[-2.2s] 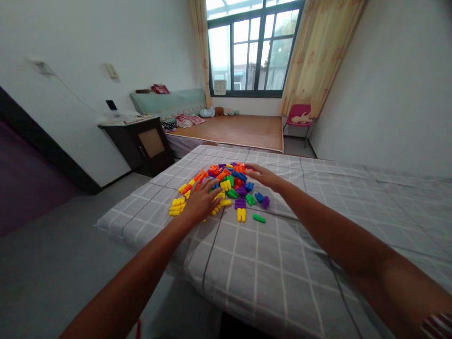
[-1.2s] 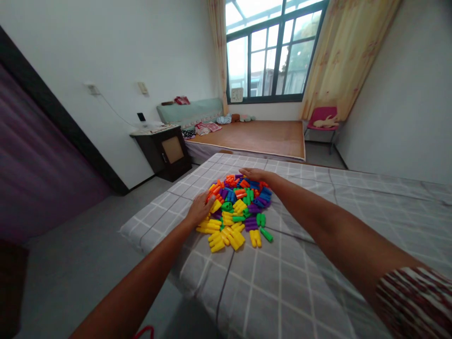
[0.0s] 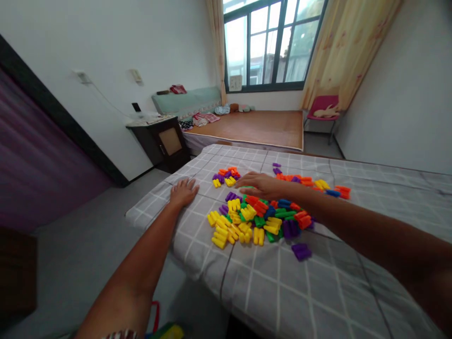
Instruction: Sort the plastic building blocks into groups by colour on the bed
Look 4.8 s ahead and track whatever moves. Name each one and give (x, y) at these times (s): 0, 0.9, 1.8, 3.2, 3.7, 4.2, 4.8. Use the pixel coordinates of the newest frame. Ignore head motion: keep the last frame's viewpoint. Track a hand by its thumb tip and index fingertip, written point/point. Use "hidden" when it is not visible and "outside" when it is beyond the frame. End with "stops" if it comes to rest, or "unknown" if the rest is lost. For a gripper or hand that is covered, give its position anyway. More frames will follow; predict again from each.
pile of colourful plastic blocks: (267, 212) (310, 221) (320, 231) (323, 230) (341, 228) (336, 220) (323, 211)
left hand: (198, 186)/(195, 180) (198, 183)/(195, 176) (196, 182)/(195, 176) (194, 182)/(194, 176) (238, 188)/(240, 179) (346, 276)/(375, 272) (292, 182)/(292, 176)
right hand: (242, 194)/(235, 194) (256, 202)/(253, 197) (266, 190)/(267, 188) (278, 192)/(278, 186) (279, 237)/(272, 230) (358, 238)/(348, 207) (352, 200)/(343, 185)

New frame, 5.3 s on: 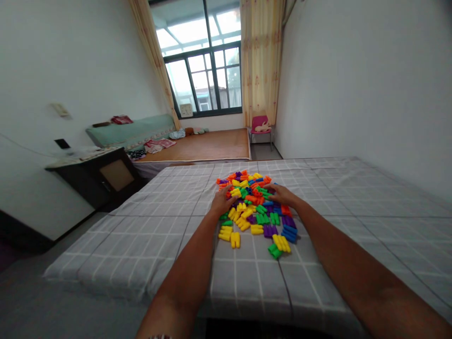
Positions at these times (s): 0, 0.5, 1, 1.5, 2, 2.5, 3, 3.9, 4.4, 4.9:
left hand: (238, 197)/(234, 186) (242, 192)/(244, 184) (244, 196)/(246, 192) (241, 201)/(245, 198) (233, 193)/(239, 191) (236, 197)/(239, 195) (238, 199)/(242, 198) (237, 199)/(241, 198) (236, 199)/(240, 197) (233, 198)/(230, 194)
right hand: (268, 199)/(262, 190) (256, 192)/(254, 187) (260, 191)/(256, 189) (264, 195)/(258, 190) (267, 184)/(263, 185) (261, 199)/(255, 195) (254, 199)/(252, 192) (292, 173)/(292, 167) (297, 172)/(291, 166) (250, 192)/(243, 187)

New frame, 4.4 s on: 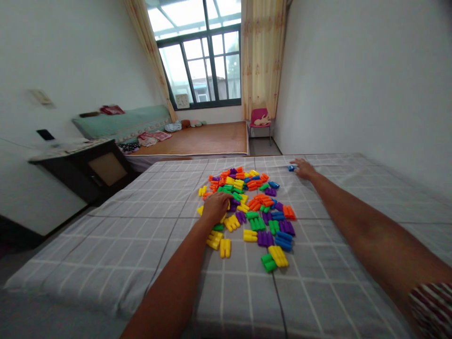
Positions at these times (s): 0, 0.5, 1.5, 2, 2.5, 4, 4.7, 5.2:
left hand: (228, 200)/(233, 198) (225, 199)/(222, 194) (221, 195)/(227, 191) (222, 197)/(228, 195) (231, 195)/(231, 191) (225, 195)/(226, 187) (222, 191)/(225, 191) (230, 197)/(236, 195)
right hand: (296, 170)/(290, 164) (244, 192)/(237, 186) (260, 200)/(253, 193) (274, 178)/(282, 189) (275, 191)/(267, 188) unknown

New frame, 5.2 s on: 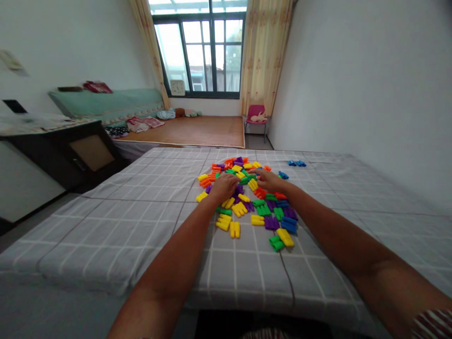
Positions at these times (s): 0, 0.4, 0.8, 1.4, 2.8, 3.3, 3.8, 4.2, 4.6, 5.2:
green plastic block: hidden hidden hidden hidden hidden hidden (232, 172) (298, 165) (294, 170) (295, 169)
left hand: (236, 184)/(241, 182) (235, 184)/(238, 183) (234, 185)/(237, 185) (226, 177)/(229, 175) (229, 183)/(230, 183) (220, 177)/(222, 176) stops
right hand: (257, 184)/(247, 174) (280, 186)/(273, 181) (272, 186)/(263, 183) (264, 183)/(258, 182) (266, 187)/(262, 185) (243, 179)/(240, 177) (234, 177)/(232, 171) (298, 167)/(302, 165) (294, 173)/(296, 168) (299, 168)/(299, 167)

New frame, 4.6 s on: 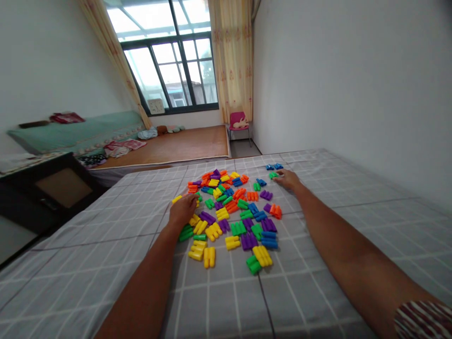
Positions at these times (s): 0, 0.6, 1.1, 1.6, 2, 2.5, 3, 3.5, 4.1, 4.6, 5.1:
green plastic block: hidden hidden hidden (206, 199) (249, 179) (251, 189) (285, 174) (283, 175) (279, 175) (283, 175) (283, 175)
left hand: (196, 200)/(199, 198) (195, 198)/(198, 195) (197, 198)/(198, 201) (195, 201)/(198, 197) (196, 202)/(199, 200) (194, 202)/(198, 200) (194, 201)/(197, 200) (194, 201)/(197, 200) (194, 201)/(197, 199) (184, 198)/(192, 194) (176, 200)/(183, 196)
right hand: (274, 179)/(275, 173) (277, 173)/(278, 171) (239, 183)/(236, 182) (206, 201)/(201, 198) (243, 185)/(242, 181) (250, 193)/(248, 190) (287, 177)/(283, 171) (286, 178)/(282, 171) (280, 170)/(276, 164) (220, 209)/(215, 209) (198, 233)/(186, 230)

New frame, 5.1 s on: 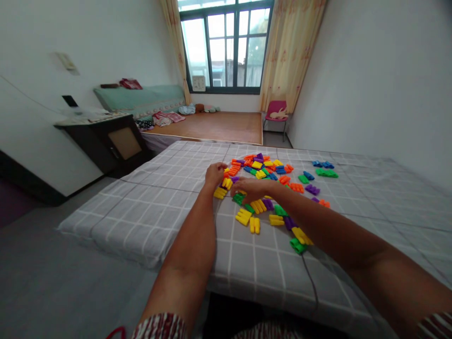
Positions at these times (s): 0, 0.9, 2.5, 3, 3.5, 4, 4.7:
yellow plastic block: hidden (276, 171) (346, 179) (302, 181) hidden hidden hidden
orange plastic block: (289, 169) (289, 169) (289, 169) (289, 169) (288, 167) (308, 161) (330, 180)
left hand: (222, 169)/(227, 167) (226, 169)/(231, 166) (232, 174)/(235, 174) (234, 175)/(236, 175) stops
right hand: (241, 201)/(231, 196) (277, 171)/(278, 171) (341, 180)/(342, 179) (303, 186)/(301, 181) (292, 168)/(289, 167) (310, 168)/(313, 164) (330, 187)/(326, 179)

